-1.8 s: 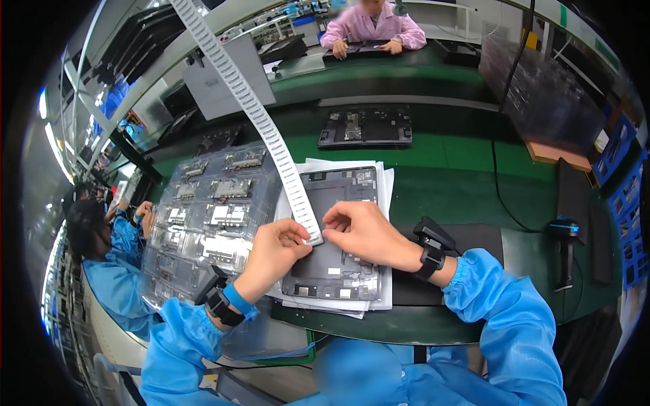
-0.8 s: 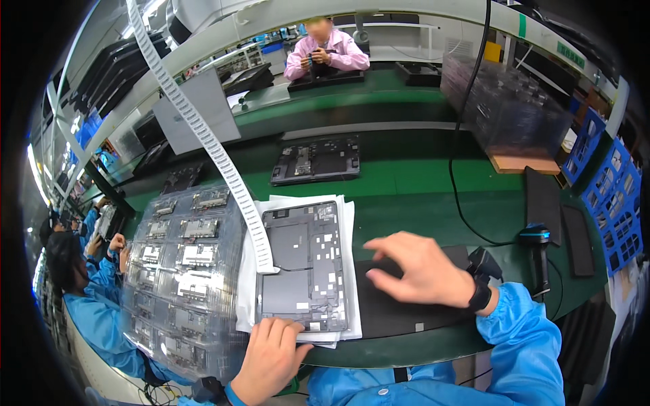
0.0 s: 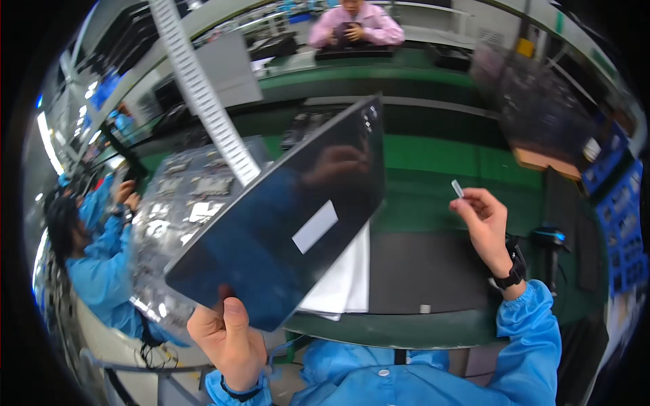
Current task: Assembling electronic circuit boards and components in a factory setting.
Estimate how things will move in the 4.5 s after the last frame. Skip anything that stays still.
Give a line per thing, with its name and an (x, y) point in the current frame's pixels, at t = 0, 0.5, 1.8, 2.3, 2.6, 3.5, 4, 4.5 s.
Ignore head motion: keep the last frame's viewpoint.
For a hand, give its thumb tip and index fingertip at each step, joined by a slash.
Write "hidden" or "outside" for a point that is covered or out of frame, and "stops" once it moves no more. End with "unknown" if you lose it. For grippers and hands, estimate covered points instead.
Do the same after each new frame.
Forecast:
gray tablet housing with screen: (284, 218) (425, 259) (433, 259) (433, 259) (433, 259) (449, 259) (433, 278) (433, 278)
small barcode sticker: (457, 189) (448, 272) hidden (442, 272) (442, 272) hidden hidden hidden
black and blue barcode scanner: (549, 249) (549, 249) (524, 290) (507, 286) (517, 262) (535, 248) (606, 248) hidden
white foam sheet: (335, 279) (335, 279) (335, 279) (335, 279) (335, 279) (335, 279) (335, 279) (314, 215)
left hand: (230, 307)/(233, 276) (384, 268)/(369, 232) (375, 304)/(365, 300) (382, 293)/(362, 296) (371, 292)/(365, 295) (431, 328)/(451, 290) (409, 327)/(412, 290) (284, 289)/(280, 271)
right hand: (459, 203)/(460, 193) (454, 271)/(453, 280) (490, 314)/(490, 310) (475, 309)/(484, 315) (486, 275)/(488, 260) (517, 254)/(514, 252) (594, 301)/(592, 269) unknown

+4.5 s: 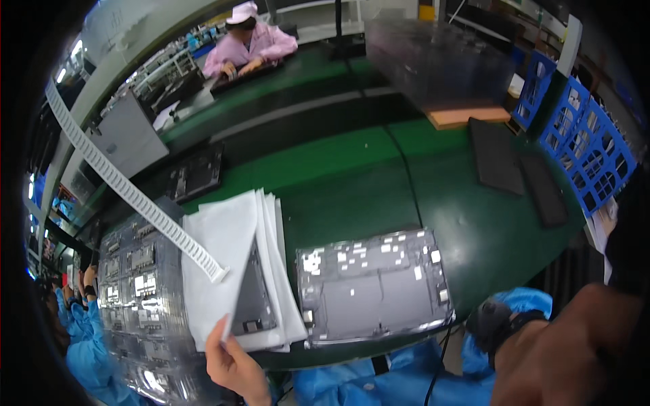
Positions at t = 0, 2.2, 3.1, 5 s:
black and blue barcode scanner: hidden hidden (318, 344) (467, 233)
small circuit board: hidden hidden (166, 290) (348, 397)
left hand: (234, 338)/(223, 323) outside (122, 287)/(132, 286) (326, 372)/(338, 368)

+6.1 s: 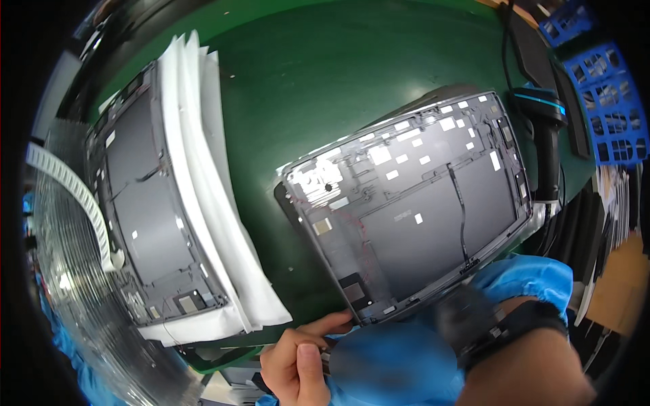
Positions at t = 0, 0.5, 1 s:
left hand: (306, 339)/(335, 329) (306, 349)/(333, 337) (285, 331)/(316, 335)

